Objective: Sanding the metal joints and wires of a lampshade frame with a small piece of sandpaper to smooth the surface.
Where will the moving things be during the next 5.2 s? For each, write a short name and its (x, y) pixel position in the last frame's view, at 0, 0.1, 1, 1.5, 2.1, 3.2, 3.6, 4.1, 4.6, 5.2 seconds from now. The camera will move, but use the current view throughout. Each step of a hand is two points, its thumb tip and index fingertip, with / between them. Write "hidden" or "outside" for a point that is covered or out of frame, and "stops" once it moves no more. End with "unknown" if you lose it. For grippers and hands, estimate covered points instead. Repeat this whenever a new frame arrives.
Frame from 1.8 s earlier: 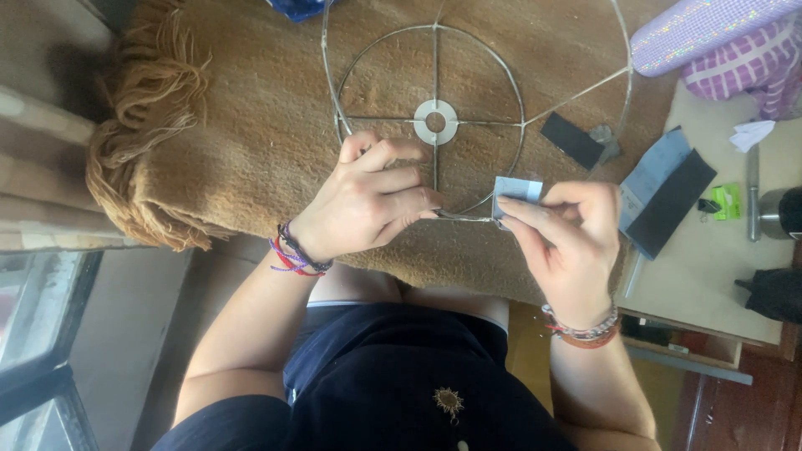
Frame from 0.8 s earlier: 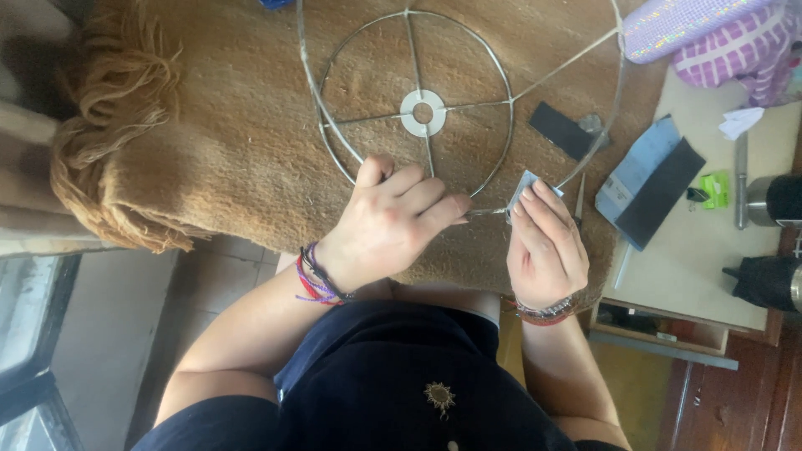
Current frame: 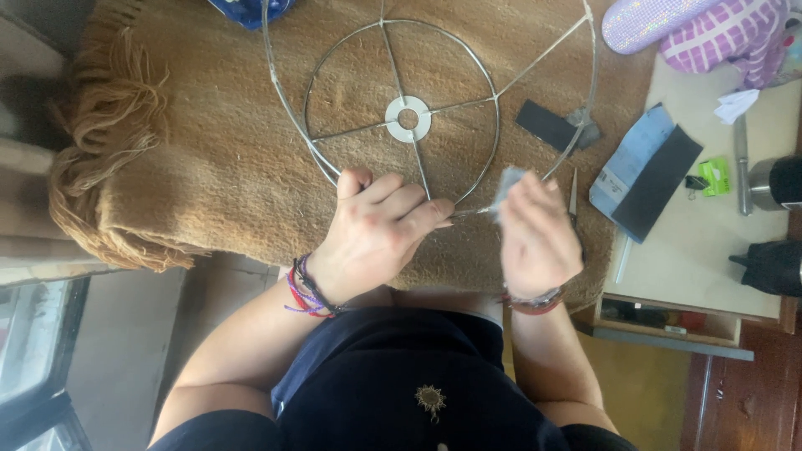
wire lampshade frame: (420, 98) (419, 100) (444, 131) (438, 139) (410, 122) (399, 115) (408, 108) (415, 115) (441, 141) (532, 79)
small blue-backed sandpaper piece: (509, 190) (482, 205) (592, 175) (455, 188) (440, 205) (459, 139) (431, 174) (435, 149) (514, 202) (427, 142)
left hand: (450, 220)/(443, 209) (448, 223)/(442, 213) (503, 270)/(478, 251) (394, 271)/(411, 266) (369, 261)/(392, 248) (378, 255)/(397, 239) (376, 248)/(395, 229) (382, 255)/(396, 242) (422, 294)/(430, 271) (412, 217)/(447, 218)
right hand: (510, 204)/(503, 199) (480, 218)/(477, 215) (606, 181)/(597, 189) (460, 243)/(423, 222) (439, 225)/(424, 229) (453, 168)/(448, 157) (415, 208)/(419, 198) (433, 201)/(416, 178) (504, 226)/(489, 221) (440, 174)/(417, 148)

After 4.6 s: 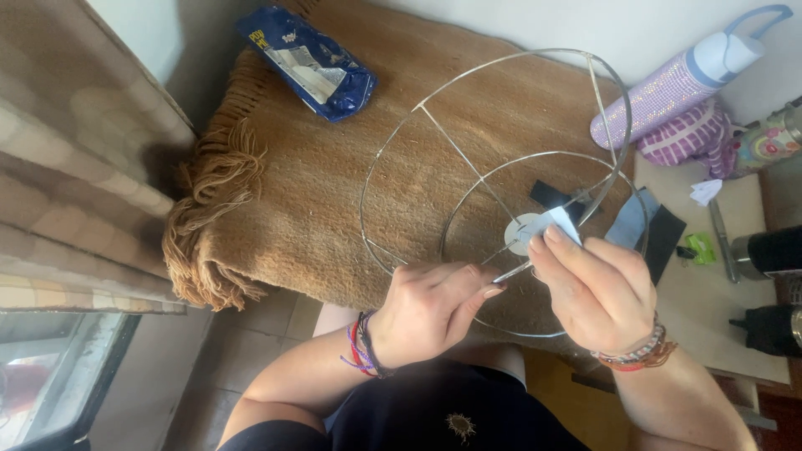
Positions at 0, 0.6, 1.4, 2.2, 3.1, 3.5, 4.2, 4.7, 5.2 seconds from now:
wire lampshade frame: (504, 190) (558, 157) (538, 155) (536, 148) (551, 152) (551, 160) (548, 161) (540, 158) (543, 167)
small blue-backed sandpaper piece: (551, 231) (501, 188) (529, 206) (531, 223) (515, 224) (514, 239) (566, 254) (576, 268) (525, 278)
left hand: (492, 291)/(493, 280) (476, 245)/(499, 248) (490, 143)/(509, 195) (482, 124)/(508, 172) (491, 141)/(512, 189) (487, 147)/(511, 195) (496, 153)/(518, 205) (479, 141)/(500, 182) (516, 180)/(532, 183)
right hand: (545, 248)/(535, 244) (509, 206)/(492, 192) (524, 233)/(518, 221) (546, 250)/(533, 231) (530, 252)/(513, 235) (526, 268)/(510, 251) (578, 271)/(570, 266) (592, 277)/(584, 274) (538, 288)/(533, 270)

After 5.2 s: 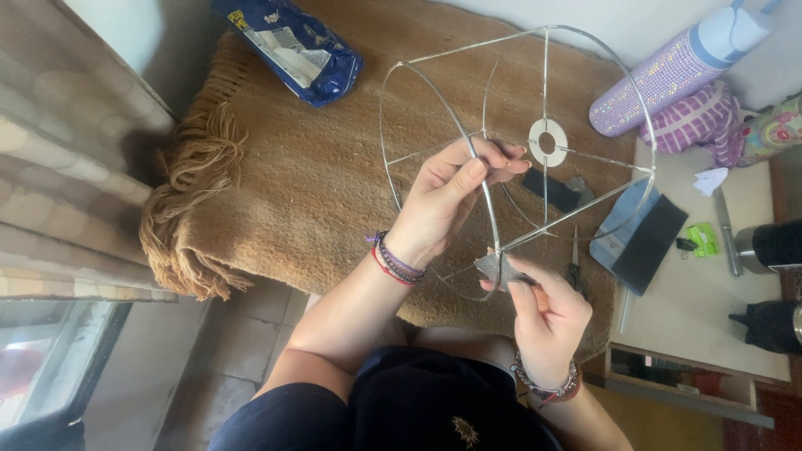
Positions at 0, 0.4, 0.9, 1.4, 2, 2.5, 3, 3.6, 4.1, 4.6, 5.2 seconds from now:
wire lampshade frame: (516, 150) (515, 156) (513, 146) (518, 145) (506, 141) (497, 139) (513, 149) (523, 150) (531, 153) (536, 151) (537, 146)
small blue-backed sandpaper piece: (500, 269) (512, 279) (543, 279) (569, 277) (609, 253) (617, 225) hidden hidden hidden hidden hidden
left hand: (484, 164)/(503, 168) (452, 116)/(470, 107) (354, 101)/(388, 110) (387, 110)/(397, 102) (403, 112)/(408, 110) (446, 171)/(465, 160) (508, 230)/(518, 235) (534, 252)/(546, 272) (543, 252)/(547, 273) stops
right hand: (512, 279)/(508, 260) (506, 281)/(505, 268) (540, 281)/(540, 271) (568, 281)/(569, 267) (609, 252)/(606, 245) (623, 227)/(620, 213) (560, 241)/(552, 220) (587, 244)/(571, 235) (573, 245)/(558, 244) (599, 237)/(586, 233) (581, 247)/(568, 243)

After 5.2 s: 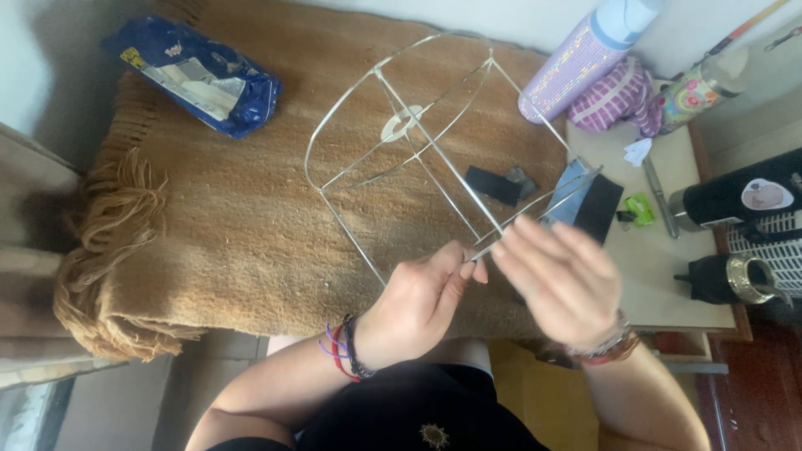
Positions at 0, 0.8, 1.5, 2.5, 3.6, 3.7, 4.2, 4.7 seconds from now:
wire lampshade frame: (445, 160) (445, 162) (440, 146) (461, 195) (464, 198) (458, 199) (393, 180) (288, 138)
small blue-backed sandpaper piece: hidden hidden (655, 175) (491, 231) (490, 242) (476, 244) (470, 237) (465, 233)
left hand: (470, 261)/(477, 281) (473, 265)/(478, 282) (448, 253)/(464, 268) (372, 221)/(390, 235) (367, 224)/(391, 238) (378, 243)/(393, 251) (374, 273)/(376, 231) (390, 226)/(413, 205)
right hand: (506, 254)/(492, 252) (495, 257)/(478, 254) (651, 216)/(650, 204) (488, 240)/(489, 219) (513, 247)/(502, 236) (496, 245)/(484, 236) (487, 235)/(475, 229) (484, 230)/(472, 222)

